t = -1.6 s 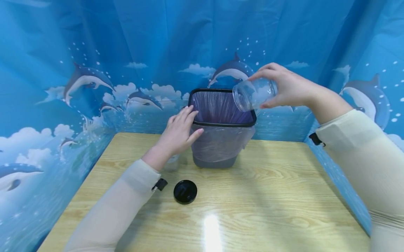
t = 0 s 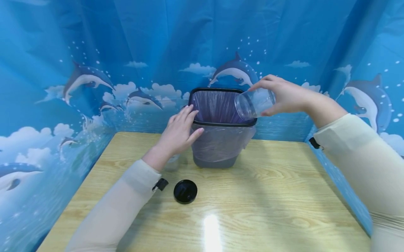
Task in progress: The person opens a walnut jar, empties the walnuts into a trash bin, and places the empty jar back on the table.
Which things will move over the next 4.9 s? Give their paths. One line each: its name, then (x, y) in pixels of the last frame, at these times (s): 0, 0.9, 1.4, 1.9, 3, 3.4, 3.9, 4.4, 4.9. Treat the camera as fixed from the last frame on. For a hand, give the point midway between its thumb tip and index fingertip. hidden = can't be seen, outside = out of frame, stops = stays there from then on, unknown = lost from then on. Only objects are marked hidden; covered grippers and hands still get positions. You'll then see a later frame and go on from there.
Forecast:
clear plastic jar: (255, 103) (255, 103) (262, 99) (267, 102) (274, 111) (277, 118) (280, 127) (274, 141) (265, 155)
right hand: (254, 102) (255, 103) (261, 101) (266, 103) (275, 115) (279, 123) (281, 134) (279, 146) (271, 158)

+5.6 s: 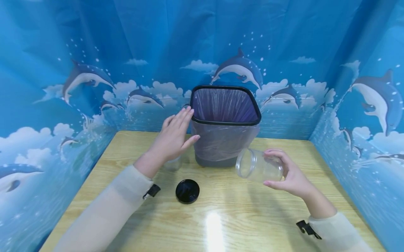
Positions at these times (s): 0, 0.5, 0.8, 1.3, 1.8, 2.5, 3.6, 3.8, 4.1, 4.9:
clear plastic jar: (259, 167) (253, 173) (251, 176) (246, 179) (244, 180) (245, 181) (243, 182) (243, 183) stops
right hand: (265, 168) (258, 174) (256, 177) (251, 179) (249, 180) (250, 181) (248, 182) stops

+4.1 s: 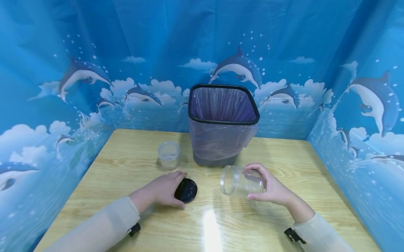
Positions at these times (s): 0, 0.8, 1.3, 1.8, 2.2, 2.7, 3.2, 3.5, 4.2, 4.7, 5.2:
clear plastic jar: (242, 182) (242, 185) (241, 185) (241, 184) (240, 183) (239, 182) (235, 182) (234, 182) (235, 181) (232, 181) (231, 182)
black round jar lid: (186, 190) (187, 191) (187, 192) (187, 190) (189, 185) (195, 182) (200, 181) (201, 181) (204, 178) (208, 177) (213, 178)
left hand: (186, 189) (186, 191) (185, 192) (185, 190) (187, 185) (195, 182) (200, 181) (201, 181) (206, 177) (211, 176) (217, 178)
right hand: (246, 182) (245, 184) (245, 184) (245, 184) (244, 183) (243, 183) (240, 182) (239, 182) (239, 182) (237, 182) (234, 182)

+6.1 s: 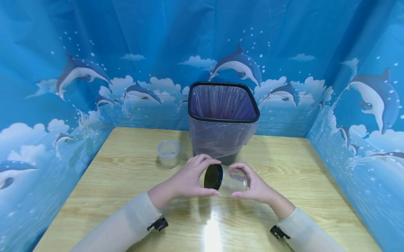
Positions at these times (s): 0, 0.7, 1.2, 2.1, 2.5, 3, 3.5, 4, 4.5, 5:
left hand: (219, 178) (219, 179) (218, 178) (217, 175) (218, 178) (217, 180) (216, 166) (217, 170) (219, 174) (219, 177)

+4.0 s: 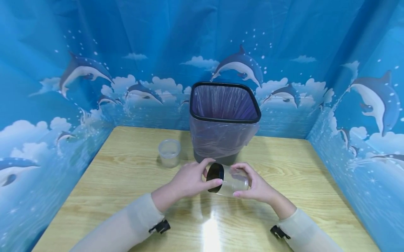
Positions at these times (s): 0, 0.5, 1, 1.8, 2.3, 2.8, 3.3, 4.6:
left hand: (218, 170) (220, 174) (220, 177) (220, 179) (221, 171) (219, 172) (220, 174) (221, 177)

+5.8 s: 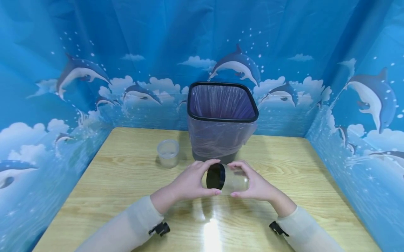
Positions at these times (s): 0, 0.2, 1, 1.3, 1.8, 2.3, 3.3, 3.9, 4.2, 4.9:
clear plastic jar: (230, 179) (230, 179) (230, 180) (232, 178) (238, 176) (250, 171) (259, 168) (261, 166) (261, 163) (262, 160)
black round jar lid: (216, 177) (216, 177) (217, 178) (220, 176) (227, 172) (240, 165) (251, 158) (253, 157) (255, 154) (258, 151)
left hand: (220, 176) (221, 176) (220, 177) (220, 176) (215, 174) (207, 169) (195, 161) (189, 158) (186, 158) (181, 158)
right hand: (229, 180) (229, 180) (228, 181) (231, 180) (238, 175) (250, 170) (261, 164) (263, 162) (264, 160) (267, 157)

